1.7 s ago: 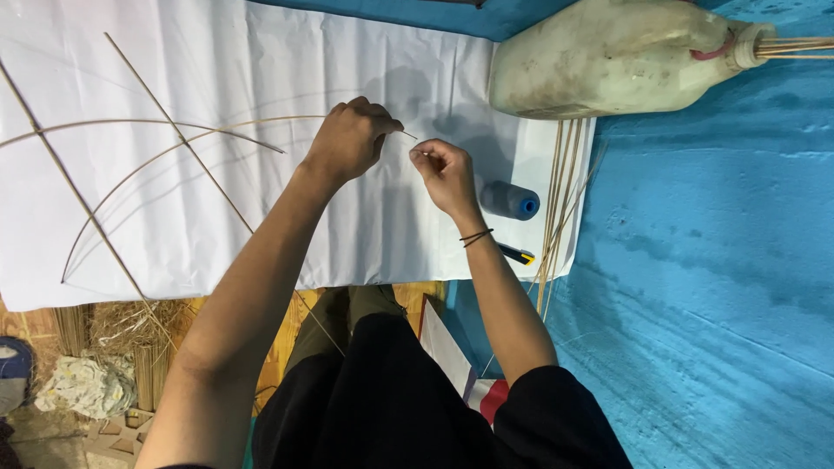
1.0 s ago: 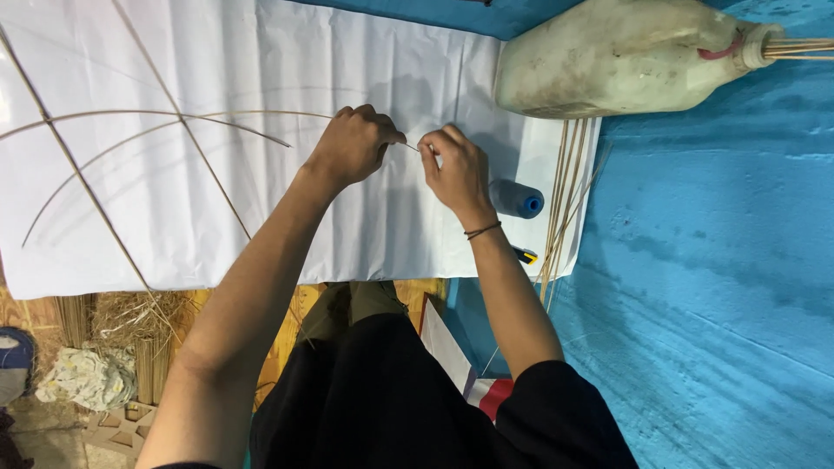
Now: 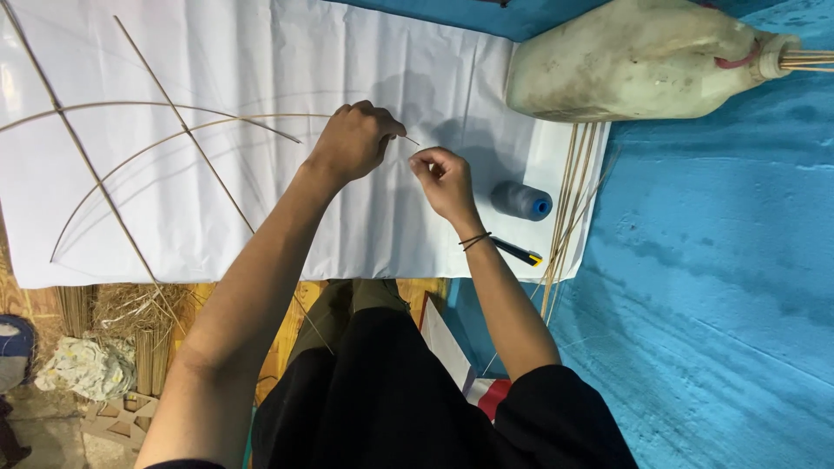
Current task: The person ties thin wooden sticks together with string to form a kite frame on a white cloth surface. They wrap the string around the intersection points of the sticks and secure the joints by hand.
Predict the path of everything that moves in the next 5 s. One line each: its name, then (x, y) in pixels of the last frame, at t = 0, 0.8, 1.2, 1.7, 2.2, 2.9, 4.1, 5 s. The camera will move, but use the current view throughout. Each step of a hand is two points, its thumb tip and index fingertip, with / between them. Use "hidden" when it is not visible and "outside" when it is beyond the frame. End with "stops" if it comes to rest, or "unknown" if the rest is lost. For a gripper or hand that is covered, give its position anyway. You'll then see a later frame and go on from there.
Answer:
thin bamboo cross kite frame: (188, 130) (183, 122) (173, 134) (177, 132) (179, 123) (168, 134) (173, 148) (172, 147)
left hand: (389, 135)/(398, 137) (384, 142)/(394, 145) (380, 139)/(390, 142) (382, 136)/(390, 138) (385, 145)/(393, 147) (398, 148)/(399, 148) (391, 153)/(399, 148) (391, 148)/(398, 144)
right hand: (413, 161)/(411, 160) (423, 145)/(421, 144) (411, 165)/(407, 166) (403, 160)/(402, 160) (418, 148)/(416, 148) (411, 166)/(415, 178) (400, 161)/(411, 137) (411, 181)/(402, 191)

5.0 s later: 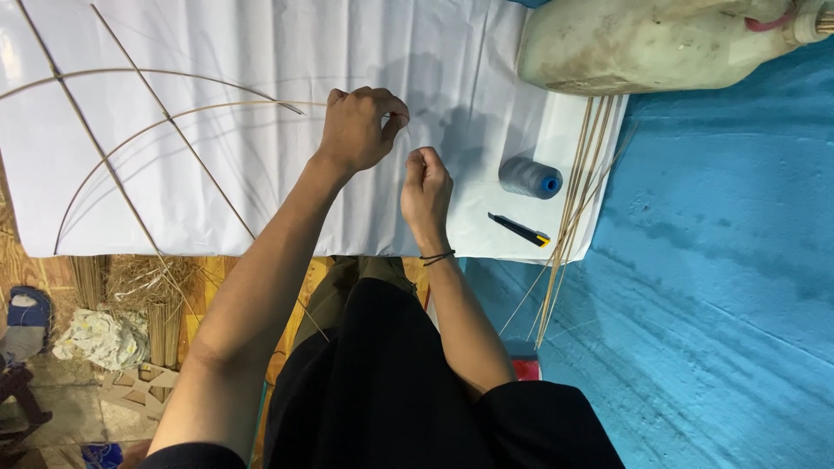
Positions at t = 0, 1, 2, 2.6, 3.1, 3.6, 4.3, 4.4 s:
thin bamboo cross kite frame: (169, 117) (181, 119) (226, 90) outside outside (97, 186) (49, 202) (75, 211)
length of thin thread: (414, 138) (417, 174) (445, 196) (464, 191) hidden hidden (474, 418) (476, 427)
left hand: (395, 122)/(403, 118) (391, 110)/(401, 120) (265, 180)/(261, 180) (17, 248)/(27, 276) unknown
right hand: (415, 157)/(406, 168) (419, 206)/(418, 226) (450, 202)/(444, 209) (486, 187)/(469, 194) (521, 245)/(510, 234) (418, 358)/(402, 333) (473, 411)/(467, 418) (476, 420)/(471, 429)

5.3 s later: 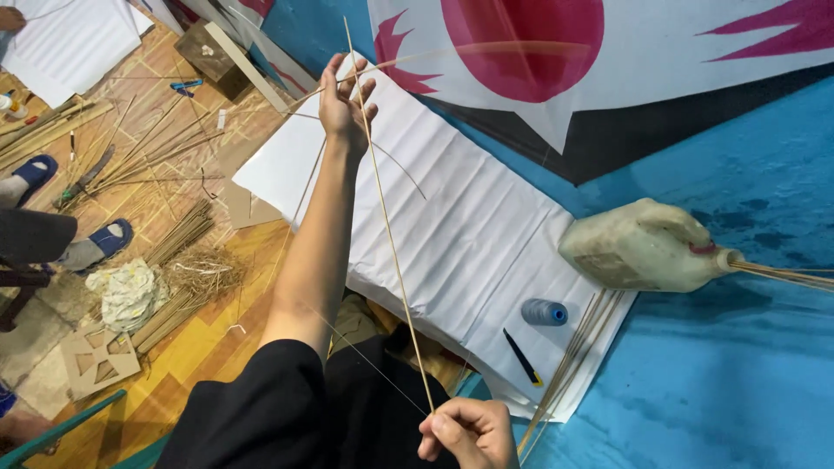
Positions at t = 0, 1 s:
thin bamboo cross kite frame: (357, 74) (336, 69)
length of thin thread: (374, 366) (319, 354)
left hand: (325, 69)/(342, 55) (307, 65)/(335, 56)
right hand: (431, 414)/(417, 433) (382, 414)/(424, 382)

